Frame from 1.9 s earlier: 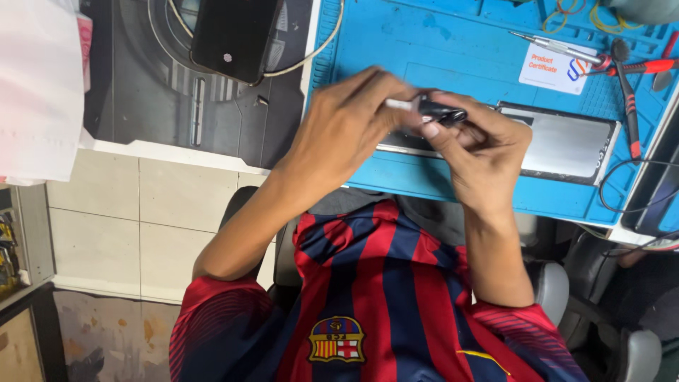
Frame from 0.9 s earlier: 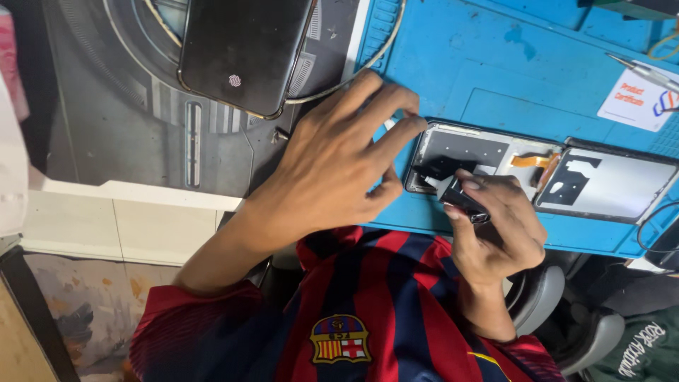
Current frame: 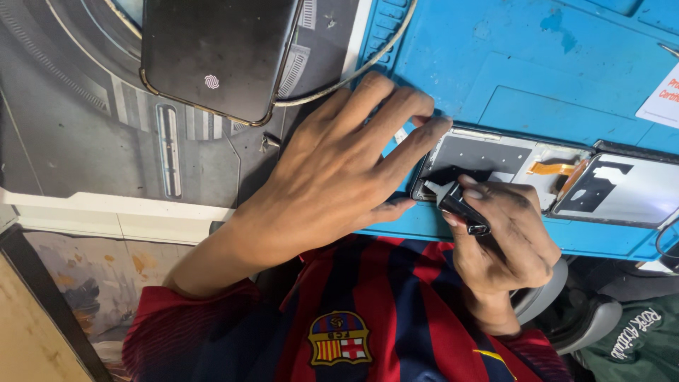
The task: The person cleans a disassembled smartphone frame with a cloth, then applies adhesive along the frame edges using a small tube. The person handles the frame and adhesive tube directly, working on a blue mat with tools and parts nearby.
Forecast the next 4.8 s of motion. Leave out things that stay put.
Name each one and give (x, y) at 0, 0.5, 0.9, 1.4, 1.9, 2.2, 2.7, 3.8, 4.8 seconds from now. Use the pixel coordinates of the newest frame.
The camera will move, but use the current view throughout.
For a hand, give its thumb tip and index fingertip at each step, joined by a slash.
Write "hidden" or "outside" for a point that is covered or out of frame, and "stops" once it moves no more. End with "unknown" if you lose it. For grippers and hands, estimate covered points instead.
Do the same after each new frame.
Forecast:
black adhesive tube: (462, 207) (460, 209) (458, 210) (456, 213) (457, 218) (463, 211) (459, 217) stops
right hand: (442, 201)/(468, 188) (441, 205)/(469, 190) (440, 206)/(467, 191) (434, 209)/(463, 195) (438, 215)/(463, 197) (443, 207)/(472, 191) (436, 211)/(463, 195) (435, 221)/(460, 203) (438, 221)/(464, 204)

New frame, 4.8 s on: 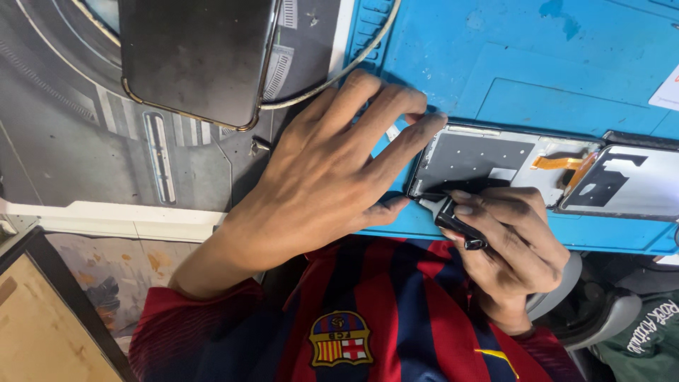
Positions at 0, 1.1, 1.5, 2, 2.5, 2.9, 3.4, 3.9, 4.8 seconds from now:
black adhesive tube: (458, 220) (481, 174) (475, 176) (475, 175) (477, 172) (478, 168) stops
right hand: (436, 219)/(462, 201) (452, 174)/(497, 151) (451, 176)/(491, 154) (452, 175)/(492, 152) (452, 170)/(495, 148) (452, 169)/(496, 147) (451, 168)/(492, 147) (453, 166)/(496, 145) (452, 165)/(497, 151)

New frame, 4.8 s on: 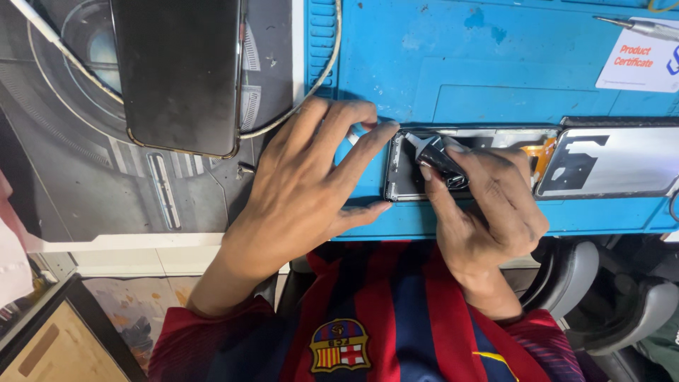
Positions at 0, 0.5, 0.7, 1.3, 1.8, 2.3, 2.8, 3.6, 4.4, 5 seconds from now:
black adhesive tube: (440, 161) (445, 161) (446, 161) (455, 163) (453, 165) (452, 165) (453, 163) (470, 166) (482, 167) (475, 169)
right hand: (421, 166)/(454, 147) (426, 169)/(461, 151) (428, 167)/(463, 148) (437, 167)/(472, 150) (434, 170)/(469, 151) (435, 171)/(470, 155) (436, 169)/(471, 152) (450, 167)/(486, 152) (465, 167)/(499, 154) (457, 170)/(493, 157)

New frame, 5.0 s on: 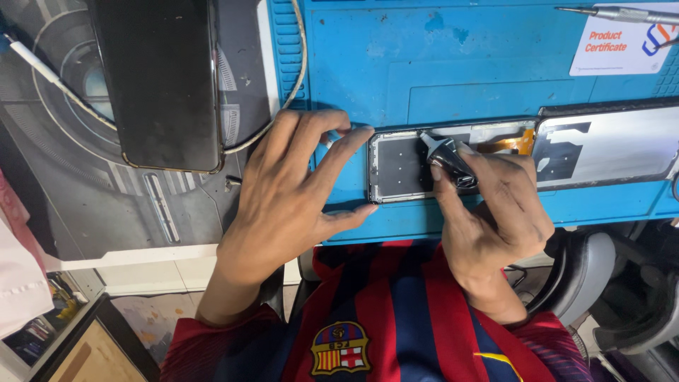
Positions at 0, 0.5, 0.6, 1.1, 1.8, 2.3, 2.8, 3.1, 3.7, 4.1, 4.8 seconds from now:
black adhesive tube: (451, 162) (464, 162) (465, 162) (463, 161) (469, 161) (486, 161) (479, 160) (486, 161) (493, 161) (503, 159) (503, 161)
right hand: (435, 166)/(464, 150) (446, 161)/(476, 145) (448, 163)/(479, 146) (448, 164)/(482, 149) (453, 162)/(486, 148) (467, 161)/(501, 146) (466, 161)/(500, 148) (472, 161)/(506, 147) (475, 160)/(510, 145) (483, 158)/(517, 144) (484, 158)/(517, 145)

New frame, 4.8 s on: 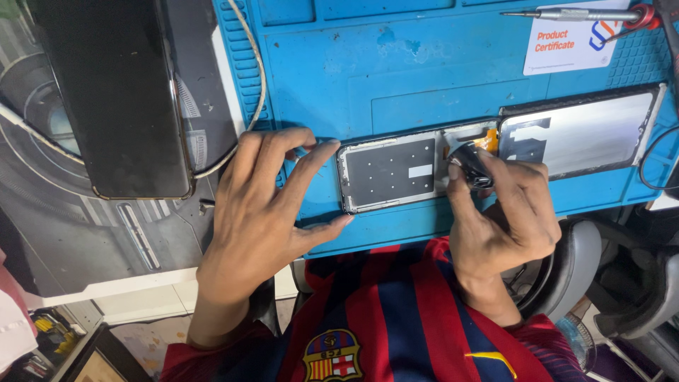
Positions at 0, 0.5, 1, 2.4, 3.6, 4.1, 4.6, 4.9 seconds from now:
black adhesive tube: (470, 164) (475, 164) (481, 166) (480, 162) (493, 162) (497, 159) (501, 159) (506, 156)
right hand: (453, 162)/(481, 149) (457, 163)/(487, 148) (464, 162)/(495, 150) (463, 165)/(496, 146) (475, 161)/(507, 148) (481, 161)/(512, 143) (484, 161)/(517, 146) (487, 161)/(522, 144)

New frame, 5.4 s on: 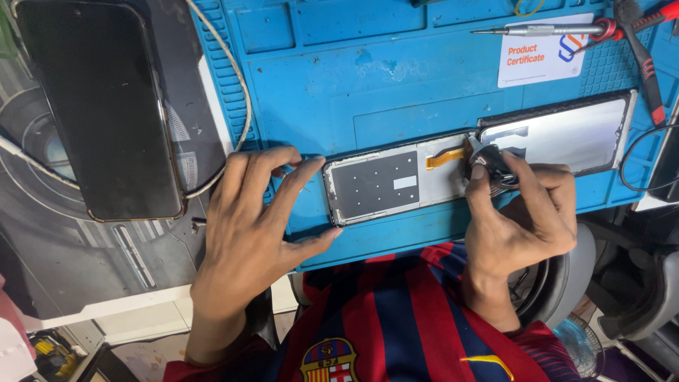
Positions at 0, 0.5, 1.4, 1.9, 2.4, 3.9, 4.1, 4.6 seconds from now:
black adhesive tube: (492, 166) (494, 165) (535, 183) (442, 227) (403, 224) hidden (381, 221) (397, 221)
left hand: (334, 234)/(316, 164) (335, 234)/(316, 164) (332, 234)/(314, 165) (331, 232)/(315, 163) (331, 240)/(313, 173) (331, 238)/(314, 177) (331, 238)/(313, 177) (328, 239)/(322, 184)
right hand: (475, 168)/(505, 155) (479, 168)/(507, 157) (515, 179)/(541, 164) (431, 233)/(441, 197) (387, 233)/(395, 193) unknown

